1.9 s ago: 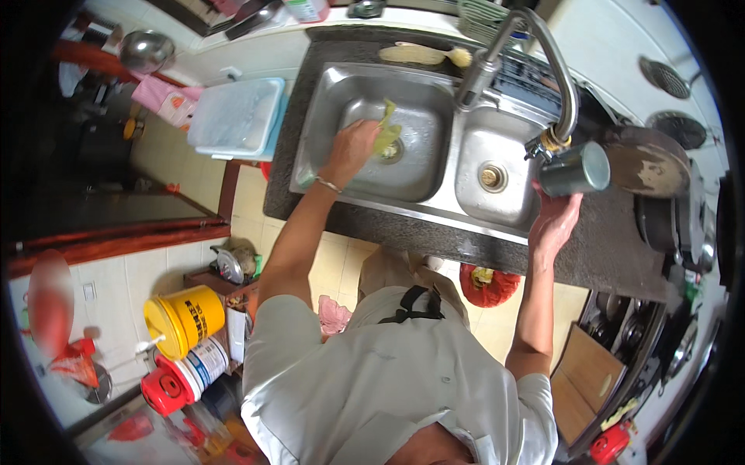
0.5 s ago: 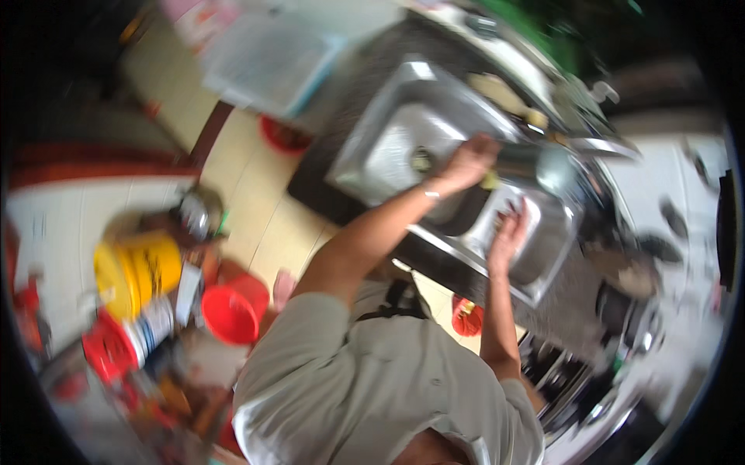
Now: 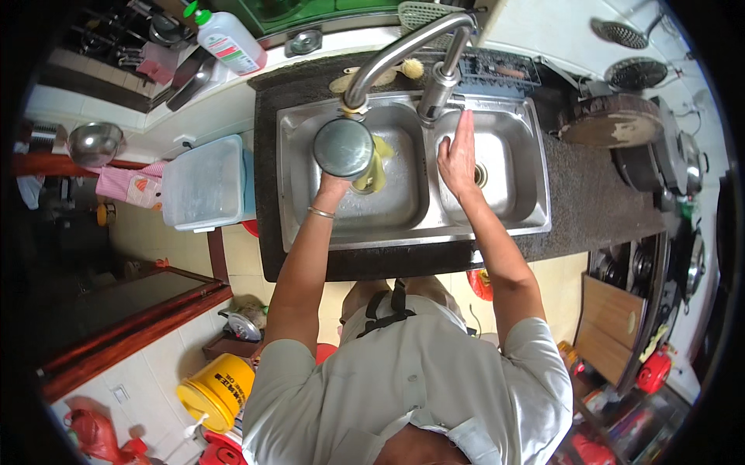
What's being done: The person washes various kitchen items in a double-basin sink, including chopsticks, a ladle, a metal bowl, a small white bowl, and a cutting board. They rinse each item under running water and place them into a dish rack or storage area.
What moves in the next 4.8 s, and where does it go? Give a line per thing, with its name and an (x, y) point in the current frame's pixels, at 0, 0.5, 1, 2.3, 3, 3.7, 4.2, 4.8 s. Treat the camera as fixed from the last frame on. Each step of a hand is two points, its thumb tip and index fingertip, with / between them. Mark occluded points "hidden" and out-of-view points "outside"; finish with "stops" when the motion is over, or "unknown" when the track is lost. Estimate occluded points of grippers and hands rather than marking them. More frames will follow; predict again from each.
yellow dishcloth: (376, 166) (376, 156) (374, 163) (348, 146) (359, 140) (381, 150) (351, 164) hidden
left hand: (360, 143)/(359, 140) (352, 136)/(356, 134) (361, 121)/(359, 122) (331, 137)/(345, 138) (358, 143)/(365, 148) (363, 167)/(360, 163) (339, 145)/(350, 150) (370, 148)/(382, 156)
right hand: (450, 140)/(468, 113) (444, 153)/(456, 125) (398, 158)/(407, 143) (358, 149)/(352, 144) (353, 154)/(359, 136) (386, 137)/(375, 136) (378, 152)/(374, 155) (379, 137)/(381, 149)

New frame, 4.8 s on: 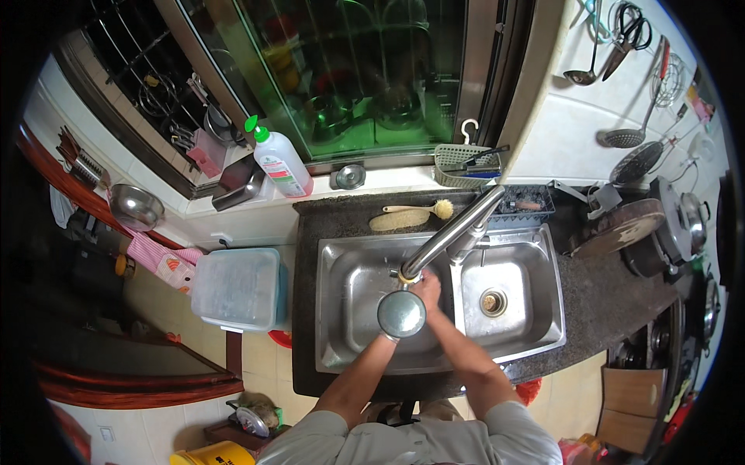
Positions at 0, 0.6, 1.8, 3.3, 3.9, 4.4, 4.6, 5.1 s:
yellow dishcloth: hidden hidden (413, 294) (397, 297) (396, 294) (395, 292) (404, 304) (416, 292)
left hand: (403, 282)/(413, 289) (392, 281)/(401, 281) (403, 301)/(400, 294) (378, 275)/(386, 285) (376, 276)/(386, 287) (379, 279)/(388, 283) (395, 286)/(398, 295) (394, 311)/(390, 299)
right hand: (413, 273)/(413, 284) (391, 289)/(394, 294) (421, 262)/(415, 276) (411, 288)/(407, 291) (386, 289)/(387, 292) (405, 282)/(402, 289) (422, 276)/(416, 285) (417, 270)/(411, 278)

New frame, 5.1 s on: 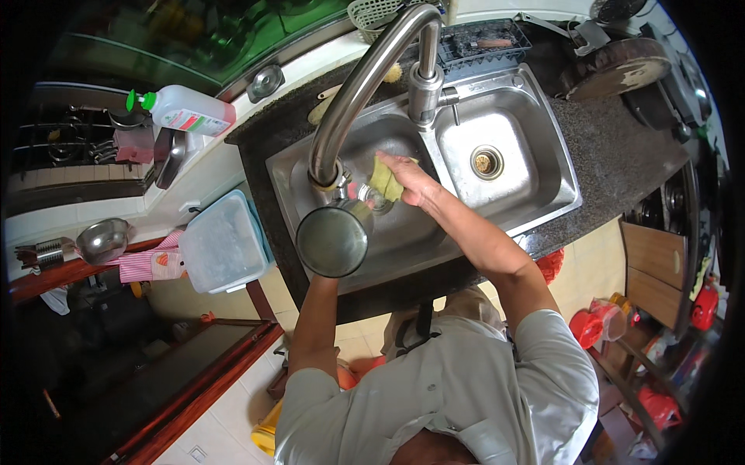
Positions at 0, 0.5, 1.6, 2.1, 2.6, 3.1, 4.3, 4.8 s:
yellow dishcloth: (388, 178) (380, 177) (354, 198) (367, 177) (361, 184) hidden hidden (380, 242)
left hand: (369, 208)/(360, 196) (363, 188)/(358, 188) (326, 186)/(341, 176) (351, 185)/(357, 180) (340, 180)/(354, 173) (342, 173)/(356, 160) (358, 177)/(380, 168) (388, 250)/(390, 258)
right hand: (379, 152)/(375, 164) (400, 144)/(384, 154) (370, 180)/(368, 176) (357, 184)/(366, 184) (359, 181)/(362, 174) (355, 185)/(355, 167) (370, 185)/(375, 166) (366, 219)/(356, 227)

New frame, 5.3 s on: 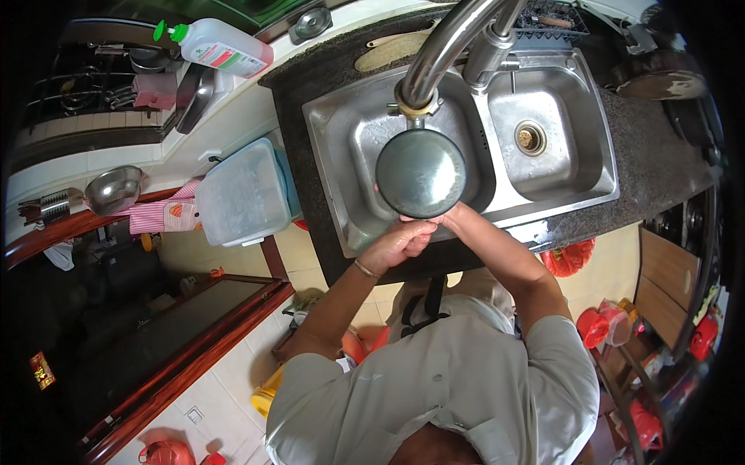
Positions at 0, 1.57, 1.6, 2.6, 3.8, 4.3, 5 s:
yellow dishcloth: hidden (435, 194) (434, 193) (474, 233) (445, 233) (435, 63) (478, 29)
left hand: (431, 225)/(426, 229) (438, 206)/(434, 192) (436, 207)/(434, 194) (466, 248)/(471, 215) (388, 247)/(401, 240) (190, 54)/(203, 42) (389, 42)/(407, 45)
right hand: (400, 180)/(408, 190) (454, 184)/(442, 183) (462, 182)/(450, 182) (520, 207)/(492, 208) (499, 233)/(467, 224) (651, 101)/(604, 68) (530, 69)/(507, 75)

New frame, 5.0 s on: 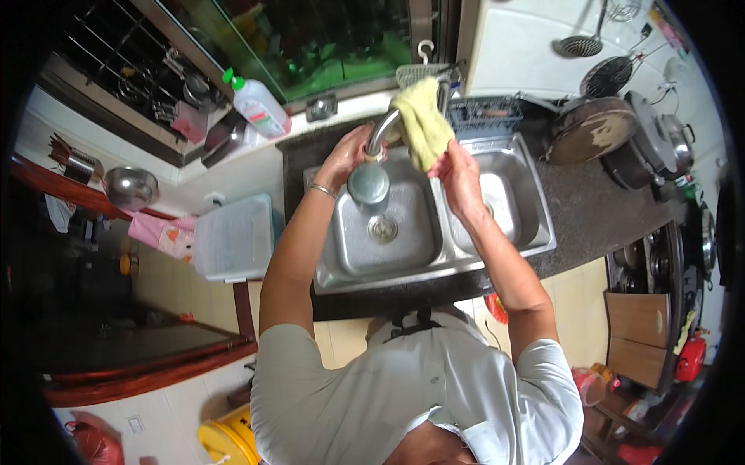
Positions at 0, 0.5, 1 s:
left hand: (368, 128)/(380, 132) (394, 163)/(392, 168) (377, 168)/(378, 166)
right hand: (453, 144)/(439, 150) (397, 178)/(377, 179) (380, 165)/(374, 168)

